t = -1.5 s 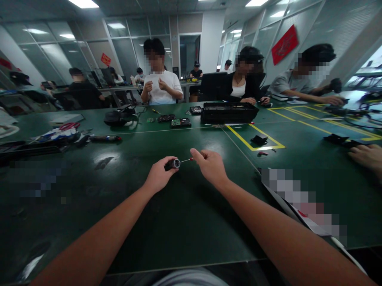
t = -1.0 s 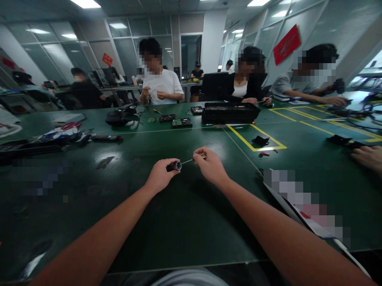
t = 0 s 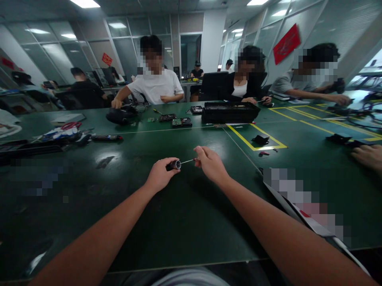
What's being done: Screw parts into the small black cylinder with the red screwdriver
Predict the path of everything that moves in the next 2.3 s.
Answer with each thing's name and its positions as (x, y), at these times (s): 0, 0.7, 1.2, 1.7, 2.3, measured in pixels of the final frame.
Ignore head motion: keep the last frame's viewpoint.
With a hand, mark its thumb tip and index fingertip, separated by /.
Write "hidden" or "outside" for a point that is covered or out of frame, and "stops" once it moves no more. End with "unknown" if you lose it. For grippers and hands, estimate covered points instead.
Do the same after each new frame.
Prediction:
red screwdriver: (195, 160) (195, 159) (196, 154) (199, 152) (199, 157)
small round metal insert: (178, 164) (179, 165) (181, 165) (187, 179) (187, 179)
right hand: (197, 147)/(192, 153) (195, 149)/(192, 154) (198, 146)/(196, 151) (203, 144)/(200, 148) (200, 145)/(198, 153)

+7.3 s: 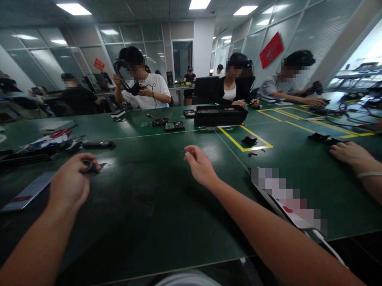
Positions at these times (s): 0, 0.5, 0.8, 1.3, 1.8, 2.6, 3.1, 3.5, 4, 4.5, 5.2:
small black cylinder: (90, 166) (170, 170) (169, 168) (169, 168) (168, 168) (167, 167) (167, 167) (168, 168) (166, 167) (171, 166) (174, 170)
red screwdriver: (187, 150) (188, 158) (186, 159) (187, 158) (186, 157) (185, 160) (186, 162) (186, 162) (186, 163) (195, 157) (189, 159)
left hand: (90, 166)/(90, 159) (172, 173)/(177, 166) (171, 172)/(175, 162) (172, 171)/(176, 162) (172, 171)/(174, 160) (171, 170)/(173, 160) (170, 170)/(173, 160) (171, 171)/(173, 161) (170, 170)/(173, 161) (173, 170)/(176, 160) (174, 174)/(179, 165)
right hand: (187, 153)/(184, 151) (190, 149)/(188, 155) (188, 151)/(186, 156) (188, 151)/(187, 154) (188, 151)/(187, 153) (186, 152)/(183, 159) (186, 152)/(183, 156) (186, 153)/(183, 156) (188, 154)/(184, 157) (201, 146)/(197, 153) (191, 150)/(189, 155)

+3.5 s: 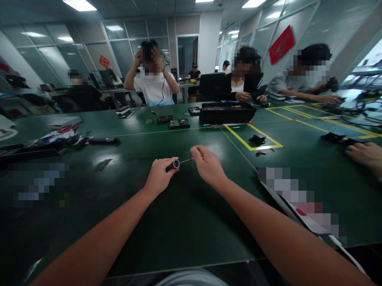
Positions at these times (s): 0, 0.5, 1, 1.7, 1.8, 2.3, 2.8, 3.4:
small black cylinder: (173, 165) (172, 164) (176, 163) (179, 167) (179, 168) (164, 155) (172, 169) (171, 175)
red screwdriver: (192, 159) (193, 160) (201, 154) (196, 156) stops
small round metal insert: (177, 164) (175, 163) (180, 162) (183, 167) (186, 169) (176, 171) hidden hidden
left hand: (176, 168)/(179, 159) (176, 167)/(178, 158) (178, 167)/(182, 158) (180, 171)/(184, 163) (180, 171)/(184, 162) (171, 157)/(168, 150) (178, 172)/(178, 167) (176, 178)/(175, 175)
right hand: (193, 150)/(189, 153) (195, 152)/(191, 155) (208, 143)/(204, 150) (198, 147)/(196, 152) (198, 147)/(196, 153) (201, 145)/(199, 150) (200, 145)/(197, 150) (199, 146)/(196, 151)

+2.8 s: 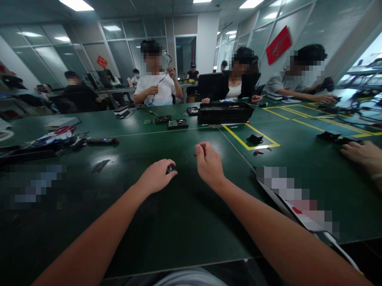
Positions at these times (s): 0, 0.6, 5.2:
small black cylinder: (170, 169) (169, 175) (38, 188)
left hand: (176, 172)/(176, 167) (174, 179)/(174, 176) (54, 177)/(59, 176)

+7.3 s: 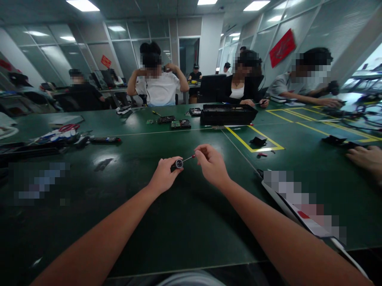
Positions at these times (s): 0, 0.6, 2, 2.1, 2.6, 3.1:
small black cylinder: (177, 164) (179, 165) (181, 164) (182, 165) (179, 163) (190, 161)
red screwdriver: (193, 156) (195, 158) (204, 155) (207, 152) (206, 148) (210, 145)
small round metal insert: (179, 164) (181, 165) (184, 163) (185, 165) (195, 162) (195, 161)
left hand: (181, 167)/(183, 160) (183, 168)/(185, 161) (183, 167)/(186, 159) (184, 168)/(186, 160) (184, 166)/(183, 162) (194, 165)/(193, 160)
right hand: (197, 152)/(194, 153) (199, 149)/(194, 152) (211, 143)/(205, 150) (214, 142)/(209, 149) (214, 141)/(210, 145) (220, 139)/(215, 141)

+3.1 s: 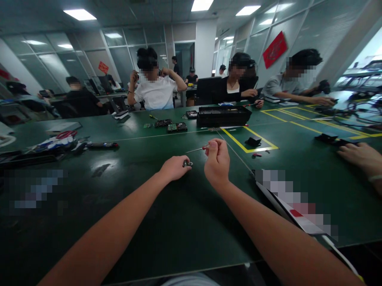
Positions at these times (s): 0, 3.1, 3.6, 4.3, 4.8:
small black cylinder: (186, 164) hidden hidden (111, 172) (178, 169)
red screwdriver: (204, 148) (199, 150) (199, 149) (197, 150) (196, 156)
small round metal insert: (190, 164) hidden hidden hidden (180, 168)
right hand: (213, 142)/(208, 144) (206, 143)/(202, 146) (207, 143)/(202, 146) (202, 145)/(198, 146) (197, 146)/(197, 151)

